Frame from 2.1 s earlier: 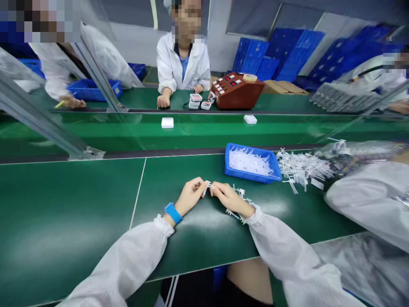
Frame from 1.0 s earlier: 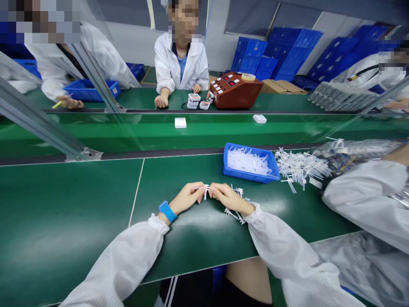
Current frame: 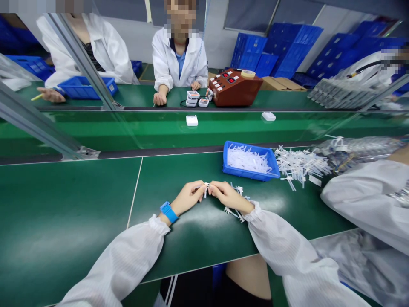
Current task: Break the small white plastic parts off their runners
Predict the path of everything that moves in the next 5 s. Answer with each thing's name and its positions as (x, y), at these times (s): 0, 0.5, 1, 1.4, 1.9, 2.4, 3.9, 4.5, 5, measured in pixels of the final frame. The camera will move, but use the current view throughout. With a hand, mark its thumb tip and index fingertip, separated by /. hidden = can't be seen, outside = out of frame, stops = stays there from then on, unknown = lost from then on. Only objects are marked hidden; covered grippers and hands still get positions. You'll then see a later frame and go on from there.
white plastic part with translucent strips: (206, 187) (206, 186) (207, 186) (207, 185) (207, 187) (207, 187) (206, 183) (206, 183) (220, 171)
left hand: (208, 186)/(206, 197) (208, 185)/(207, 195) (209, 184)/(207, 194) (209, 185)/(208, 194) (209, 186)/(207, 196) (208, 185)/(206, 195) (206, 183)/(204, 190) (206, 183)/(205, 189) (199, 175)/(204, 182)
right hand: (209, 187)/(212, 196) (209, 187)/(212, 196) (208, 186)/(211, 196) (208, 187)/(211, 196) (211, 186)/(212, 196) (209, 187)/(212, 197) (209, 188)/(208, 191) (210, 186)/(210, 191) (228, 175)/(224, 176)

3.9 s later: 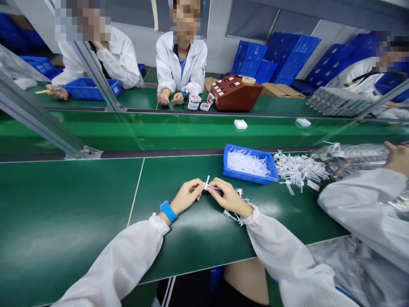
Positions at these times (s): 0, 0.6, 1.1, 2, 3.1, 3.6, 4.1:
white plastic part with translucent strips: (206, 185) (206, 185) (221, 173) (285, 171) hidden hidden hidden
left hand: (206, 185)/(204, 192) (206, 185)/(205, 191) (200, 177)/(204, 184) (203, 182)/(205, 189) (213, 194)/(216, 200) (209, 189)/(211, 194) (215, 193)/(211, 196)
right hand: (210, 190)/(208, 193) (210, 188)/(210, 193) (228, 178)/(225, 178) (280, 173)/(276, 168) (210, 205)/(209, 203) (247, 162)/(243, 159) (248, 160)/(245, 157)

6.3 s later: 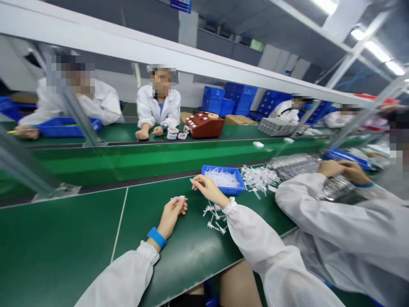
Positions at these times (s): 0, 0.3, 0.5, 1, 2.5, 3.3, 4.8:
white plastic part with stem: (181, 198) (175, 193) (175, 194) (177, 193) stops
thin translucent plastic strip: (192, 181) (181, 191) (181, 193) (181, 194) (182, 197) stops
left hand: (185, 199)/(187, 199) (176, 195)/(179, 194) (178, 196)/(181, 195) (179, 196)/(182, 194) (180, 196)/(181, 199) stops
right hand: (193, 181)/(192, 183) (182, 192)/(183, 194) (182, 195)/(182, 197) (183, 195)/(182, 196) (183, 198)/(184, 204) stops

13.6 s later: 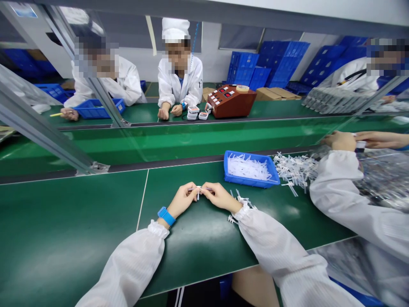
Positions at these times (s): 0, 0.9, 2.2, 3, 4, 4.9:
white plastic part with stem: (198, 190) (199, 188) (199, 183) (199, 185) (199, 185) (216, 172)
thin translucent plastic strip: (200, 190) (201, 189) (202, 184) (201, 186) (202, 186) (221, 174)
left hand: (201, 188)/(197, 196) (201, 187)/(198, 194) (198, 184)/(197, 183) (199, 187)/(198, 188) (199, 186)/(198, 188) (194, 180)/(197, 182)
right hand: (201, 190)/(203, 196) (203, 187)/(204, 194) (206, 184)/(201, 184) (203, 187)/(202, 190) (202, 186)/(201, 190) (222, 176)/(217, 175)

